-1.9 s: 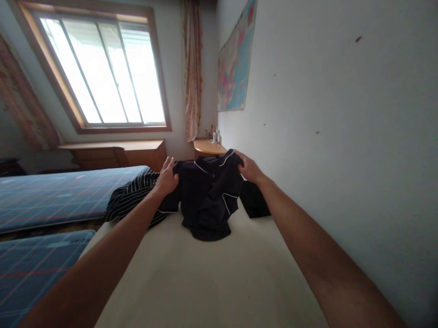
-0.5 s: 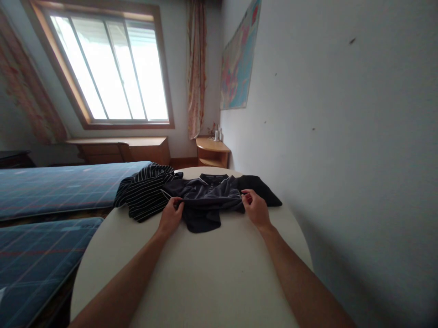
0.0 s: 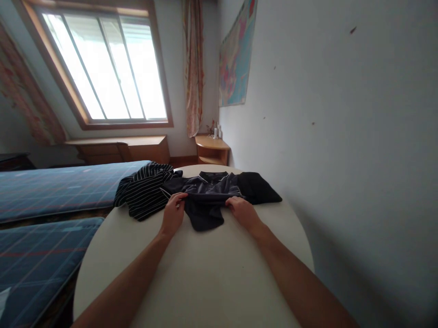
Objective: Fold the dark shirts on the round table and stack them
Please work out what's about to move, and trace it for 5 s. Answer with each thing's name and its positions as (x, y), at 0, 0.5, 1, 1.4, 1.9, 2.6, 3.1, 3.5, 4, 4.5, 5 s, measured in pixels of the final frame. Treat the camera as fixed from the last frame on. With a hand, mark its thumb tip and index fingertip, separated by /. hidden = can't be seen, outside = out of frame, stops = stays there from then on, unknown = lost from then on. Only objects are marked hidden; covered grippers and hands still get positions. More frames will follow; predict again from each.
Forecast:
dark navy polo shirt with white trim: (205, 198) (205, 199) (206, 200) (204, 205) (208, 197) (209, 197) (209, 200) (209, 210) (208, 205) (208, 204) (211, 217)
left hand: (183, 200)/(187, 196) (195, 211)/(188, 188) (173, 206)/(170, 185) (202, 228)/(203, 216) (189, 207)/(191, 204) (187, 212)/(192, 206) (191, 211)/(194, 206) (205, 230)/(208, 225) (208, 229)/(211, 230) (206, 223)/(207, 221) (207, 238)/(205, 244)
right hand: (231, 205)/(225, 206) (217, 215)/(215, 210) (247, 191)/(245, 190) (239, 199)/(236, 194) (238, 202)/(235, 194) (244, 195)/(240, 192) (259, 187)/(257, 182) (263, 188)/(262, 184) (237, 202)/(235, 201) (228, 226)/(223, 221) (221, 241)/(219, 246)

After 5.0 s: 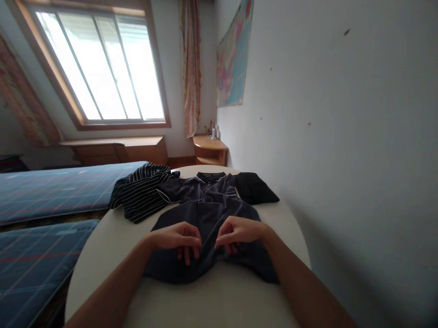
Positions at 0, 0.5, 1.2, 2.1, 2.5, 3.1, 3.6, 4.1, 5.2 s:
dark navy polo shirt with white trim: (207, 219) (207, 225) (204, 240) (204, 229) (199, 226) (202, 235) (204, 235) (202, 226) (204, 219)
left hand: (203, 240)/(202, 246) (207, 236)/(209, 216) (181, 207)/(181, 196) (153, 154)/(153, 153) (156, 160)/(155, 155) (207, 222)/(205, 204) (206, 207)/(205, 196) (208, 190)/(203, 180) (213, 194)/(213, 186)
right hand: (217, 243)/(216, 248) (210, 223)/(208, 208) (218, 242)/(213, 234) (236, 177)/(232, 178) (250, 166)/(246, 163) (215, 212)/(216, 198) (211, 211)/(215, 200) (208, 199)/(212, 190) (238, 180)/(236, 175)

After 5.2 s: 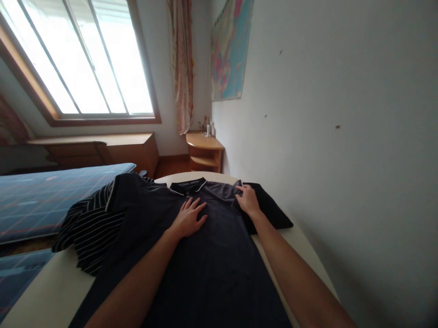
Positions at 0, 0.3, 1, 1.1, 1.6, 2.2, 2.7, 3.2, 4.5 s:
dark navy polo shirt with white trim: (195, 251) (196, 249) (195, 250) (196, 250) (195, 248) (196, 248) (194, 251) (193, 254) (186, 264)
right hand: (237, 195)/(235, 187) (244, 190)/(240, 181) (242, 189)/(241, 181) (242, 187)/(241, 178) (244, 187)/(239, 177) (219, 208)/(210, 196) (227, 200)/(222, 199) (232, 203)/(235, 205) (233, 215)/(231, 208)

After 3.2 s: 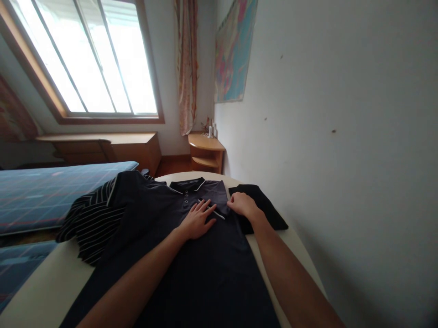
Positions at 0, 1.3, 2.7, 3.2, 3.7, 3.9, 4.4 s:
dark navy polo shirt with white trim: (189, 251) (181, 260) (178, 269) (177, 269) (161, 277) (158, 275) (156, 276)
left hand: (216, 220)/(217, 206) (215, 279)/(223, 248) (269, 322)/(276, 313) (261, 309)/(261, 309) (209, 321)/(210, 320) outside outside
right hand: (229, 203)/(232, 205) (229, 215)/(227, 208) (236, 211)/(231, 206) (234, 211)/(232, 206) (213, 203)/(209, 195) (194, 209)/(190, 201) (191, 224)/(178, 220)

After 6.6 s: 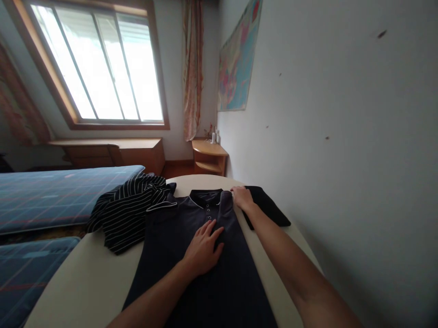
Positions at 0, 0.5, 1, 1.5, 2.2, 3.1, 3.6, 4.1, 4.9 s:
dark navy polo shirt with white trim: (196, 258) (197, 252) (196, 252) (197, 255) (205, 251) (204, 255) (204, 255) (204, 253) (204, 246)
left hand: (222, 244)/(224, 228) (221, 242)/(222, 222) (220, 240)/(222, 223) (221, 239)/(221, 224) (224, 223)/(224, 212) (162, 197)/(161, 183) (158, 206)/(152, 192) (158, 208)/(157, 197) (166, 212)/(167, 194)
right hand: (234, 193)/(230, 191) (231, 184)/(228, 186) (220, 191)/(222, 191) (214, 205)/(216, 196) (218, 198)/(219, 197) (218, 201)/(221, 198) (216, 203)/(221, 199) (186, 204)/(187, 197) (180, 195)/(182, 195)

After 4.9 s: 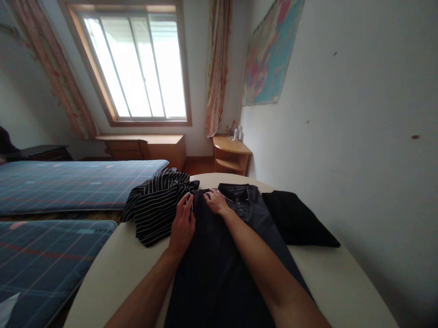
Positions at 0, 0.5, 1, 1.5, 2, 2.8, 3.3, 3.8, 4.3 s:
dark navy polo shirt with white trim: (229, 253) (232, 258) (232, 259) (230, 254) (231, 253) (239, 257) (250, 259) (252, 261) (247, 260)
left hand: (192, 212)/(193, 194) (197, 217)/(200, 205) (187, 228)/(194, 222) (188, 226)/(192, 223) (188, 225)/(188, 226) (209, 217)/(207, 210) (240, 227)/(240, 222) (241, 249)/(244, 233) (237, 251)/(239, 234)
right hand: (204, 194)/(205, 194) (213, 204)/(213, 192) (217, 204)/(214, 199) (200, 198)/(204, 191) (205, 195)/(198, 192) (214, 186)/(211, 184) (229, 197)/(226, 191) (237, 201)/(231, 197) (237, 216)/(234, 209)

